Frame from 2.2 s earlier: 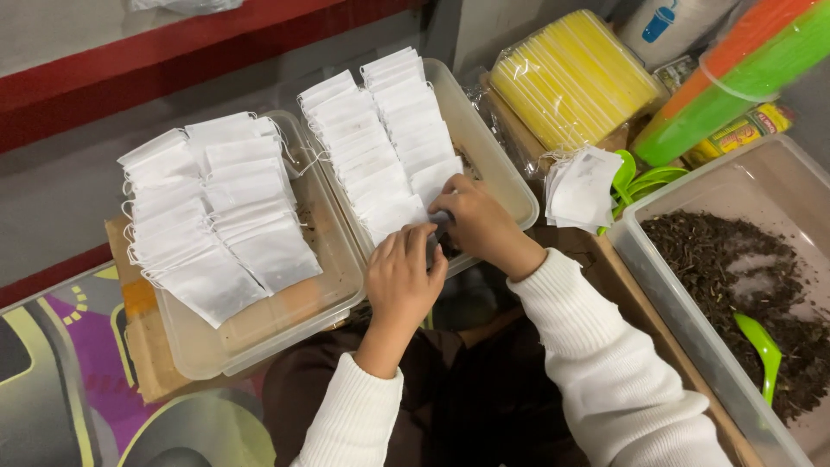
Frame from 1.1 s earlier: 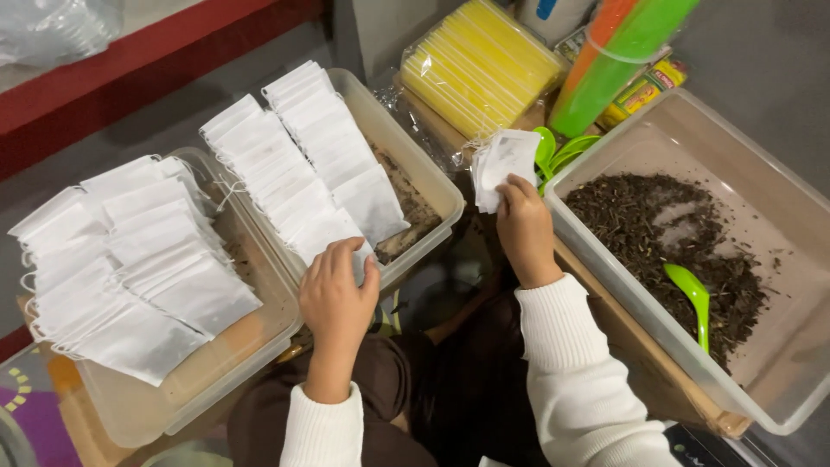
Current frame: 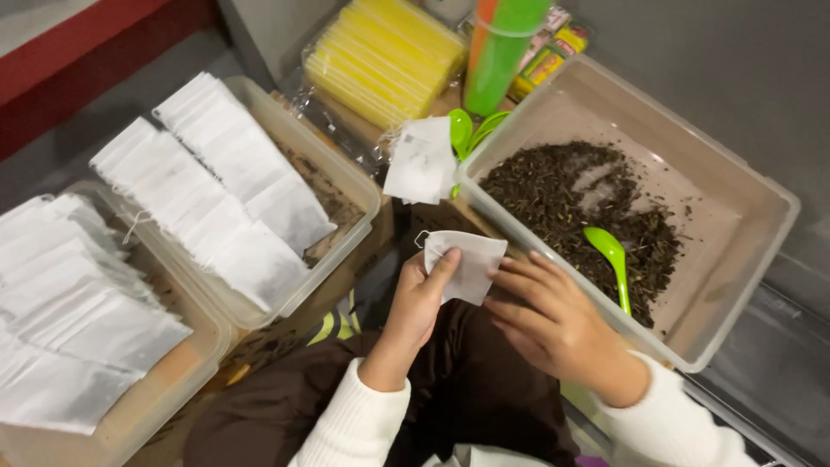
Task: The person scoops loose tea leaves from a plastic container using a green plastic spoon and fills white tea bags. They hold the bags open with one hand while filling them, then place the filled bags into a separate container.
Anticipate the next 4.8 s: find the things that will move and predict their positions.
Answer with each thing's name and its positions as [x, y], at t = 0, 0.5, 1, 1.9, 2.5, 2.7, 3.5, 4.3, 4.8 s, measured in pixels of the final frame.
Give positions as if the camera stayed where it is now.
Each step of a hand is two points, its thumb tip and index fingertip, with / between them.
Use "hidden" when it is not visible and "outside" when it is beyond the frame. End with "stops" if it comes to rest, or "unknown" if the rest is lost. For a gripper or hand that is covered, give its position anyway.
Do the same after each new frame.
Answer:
white drawstring tea bag: [463, 266] [574, 184] [573, 176] [572, 160] [565, 178] [572, 160] [557, 170] [580, 167] [565, 180]
left hand: [455, 252]/[469, 249] [590, 179]/[585, 172] [569, 154]/[567, 166] [560, 147]/[563, 147] [555, 150]/[553, 155] [576, 147]/[546, 135] [561, 168]/[549, 173] [549, 177]/[565, 140] [554, 198]/[582, 158]
right hand: [496, 326]/[485, 304] [598, 173]/[605, 150] [608, 171]/[600, 159] [586, 176]/[592, 154] [583, 175]/[598, 144] [580, 171]/[595, 153] [581, 185]/[568, 181] [586, 183]/[589, 167] [570, 184]/[563, 176]

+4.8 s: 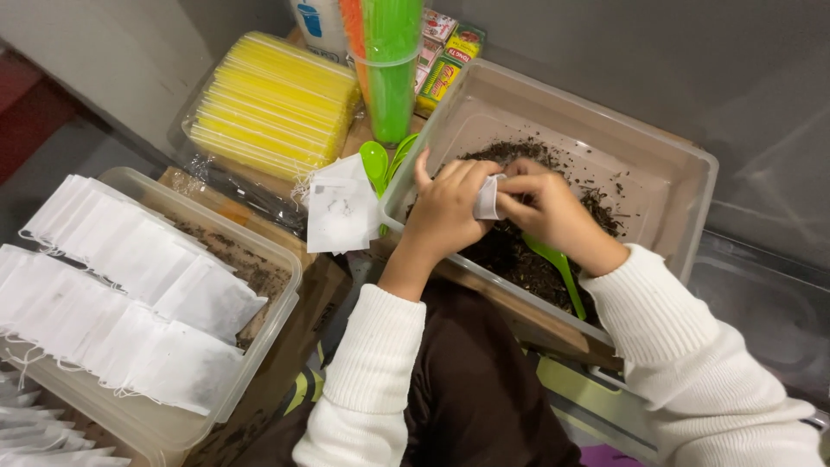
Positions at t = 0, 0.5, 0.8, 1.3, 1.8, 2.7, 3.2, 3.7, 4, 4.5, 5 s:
green plastic spoon: [558, 261] [558, 261] [556, 259] [577, 244] [566, 223] [573, 219] [570, 216] [550, 183] [537, 186] [522, 182] [643, 196]
left hand: [484, 214]/[498, 170] [500, 203]/[484, 157] [501, 208]/[487, 149] [501, 205]/[484, 148] [499, 203]/[485, 149] [501, 204]/[491, 149] [493, 207]/[494, 150] [493, 222]/[500, 155] [496, 226]/[499, 153] [502, 219]/[496, 153] [489, 215]/[492, 161]
right hand: [491, 202]/[483, 195] [582, 299]/[594, 274] [578, 306]/[573, 272] [601, 288]/[605, 255] [606, 224]/[599, 217] [622, 202]/[603, 206] [639, 189]/[610, 197] [612, 142]/[583, 154] [549, 189]/[546, 176] [559, 212]/[549, 213] [672, 182]/[670, 184]

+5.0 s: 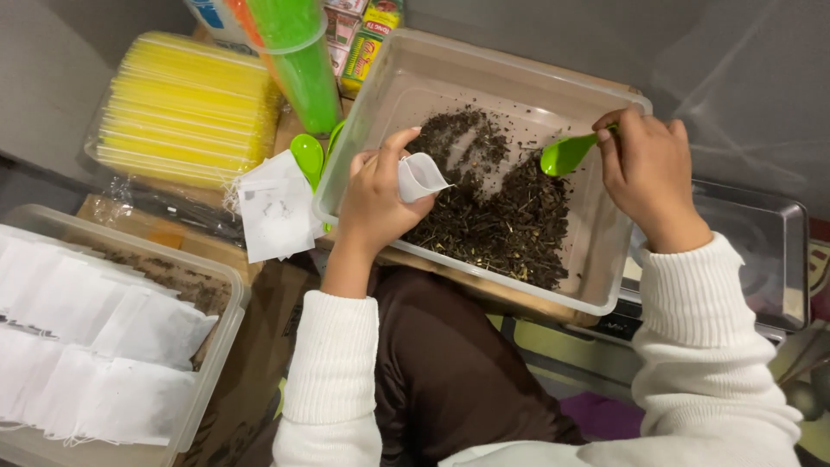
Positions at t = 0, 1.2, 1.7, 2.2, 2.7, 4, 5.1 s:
green plastic spoon: [575, 150] [534, 175] [481, 142] [464, 141] [454, 159] [508, 167] [498, 153]
left hand: [427, 193]/[417, 136] [436, 201]/[425, 135] [438, 202]/[427, 134] [440, 192]/[417, 135] [438, 200]/[425, 136] [408, 182]/[405, 188] [404, 174]/[410, 180]
right hand: [604, 130]/[604, 133] [585, 129]/[569, 135] [530, 94]/[516, 98] [514, 112]/[504, 107] [480, 154]/[473, 146] [521, 139]/[515, 130] [530, 104]/[524, 112]

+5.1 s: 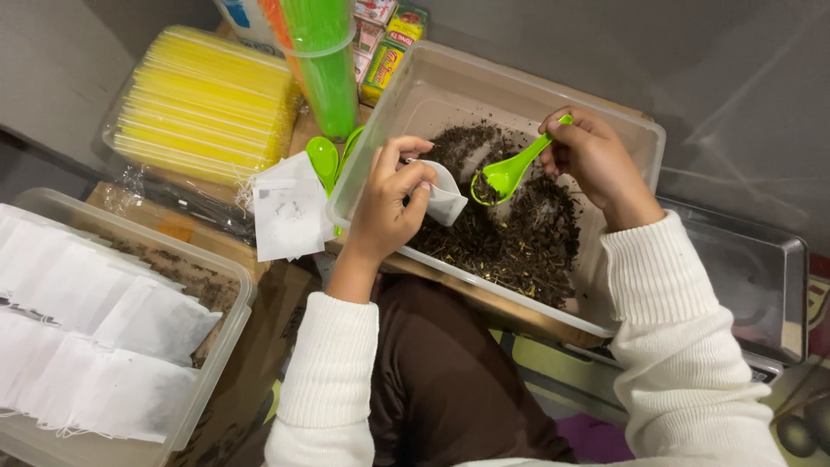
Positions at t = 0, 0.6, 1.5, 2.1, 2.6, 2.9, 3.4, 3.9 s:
green plastic spoon: [514, 169] [499, 151] [493, 155] [494, 153] [490, 155] [468, 179] [521, 156] [498, 198]
white drawstring tea bag: [440, 195] [449, 200] [450, 192] [451, 192] [450, 193] [443, 196] [432, 177] [442, 188]
left hand: [423, 183]/[429, 190] [438, 185]/[445, 185] [440, 202]/[421, 136] [449, 198]/[437, 143] [447, 191]/[442, 146] [452, 209]/[433, 147] [429, 171]/[426, 172] [437, 173]/[435, 177]
right hand: [549, 123]/[542, 130] [561, 116]/[551, 116] [542, 134]/[533, 130] [540, 138]/[533, 135] [531, 158]/[524, 152] [492, 218]/[488, 215] [564, 124]/[559, 124] [515, 172]/[512, 169]

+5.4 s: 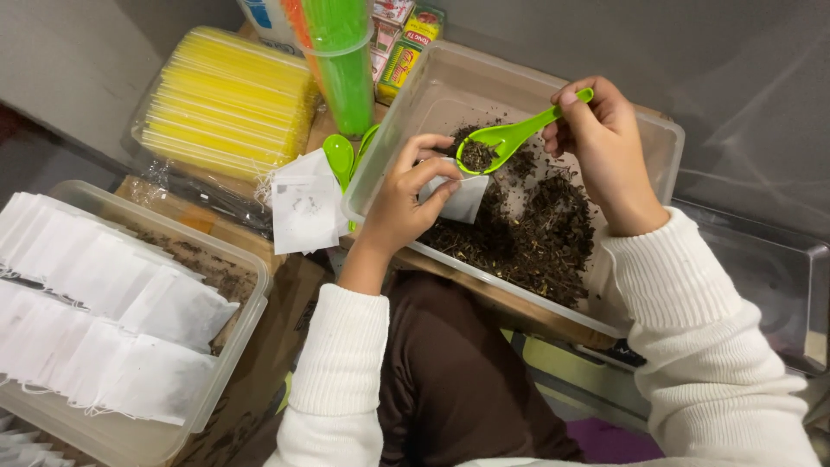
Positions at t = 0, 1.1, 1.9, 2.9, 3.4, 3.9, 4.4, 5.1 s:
green plastic spoon: [510, 136] [491, 138] [490, 138] [569, 235] stops
white drawstring tea bag: [458, 193] [458, 195] [458, 194] [445, 188] [443, 198] [458, 179] [341, 256] [142, 322]
left hand: [456, 183]/[458, 184] [457, 180]/[455, 179] [455, 179]/[455, 179] [448, 188]/[444, 146] [451, 192]/[433, 130] [441, 176]/[405, 140] [351, 249]/[355, 231] [93, 416]/[48, 421]
right hand: [566, 94]/[560, 103] [537, 109]/[527, 110] [535, 123]/[528, 123] [606, 254]/[612, 248] [454, 208]/[463, 187] [483, 172]/[486, 175] [394, 254]/[390, 227] [205, 306]/[189, 277]

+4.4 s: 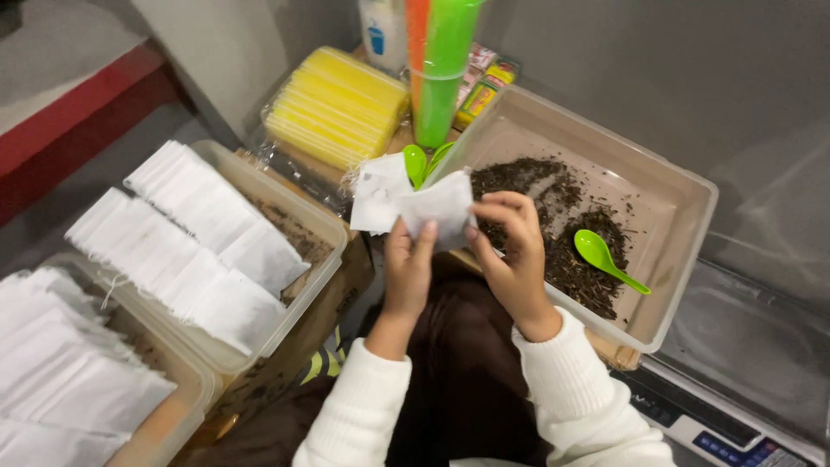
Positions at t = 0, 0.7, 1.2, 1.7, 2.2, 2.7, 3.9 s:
white drawstring tea bag: [437, 211] [285, 231] [266, 256] [271, 257] [270, 251] [261, 249] [279, 263]
left hand: [433, 219]/[435, 208] [204, 311]/[173, 306] [197, 320]/[174, 310] [206, 321]/[178, 309] [213, 320]/[185, 307] [217, 317]/[188, 304] [295, 321]/[295, 325]
right hand: [470, 225]/[473, 202] [299, 249]/[294, 223] [282, 267]/[266, 238] [290, 279]/[293, 271] [287, 280]/[292, 285] [274, 281]/[275, 274] [386, 213]/[394, 207]

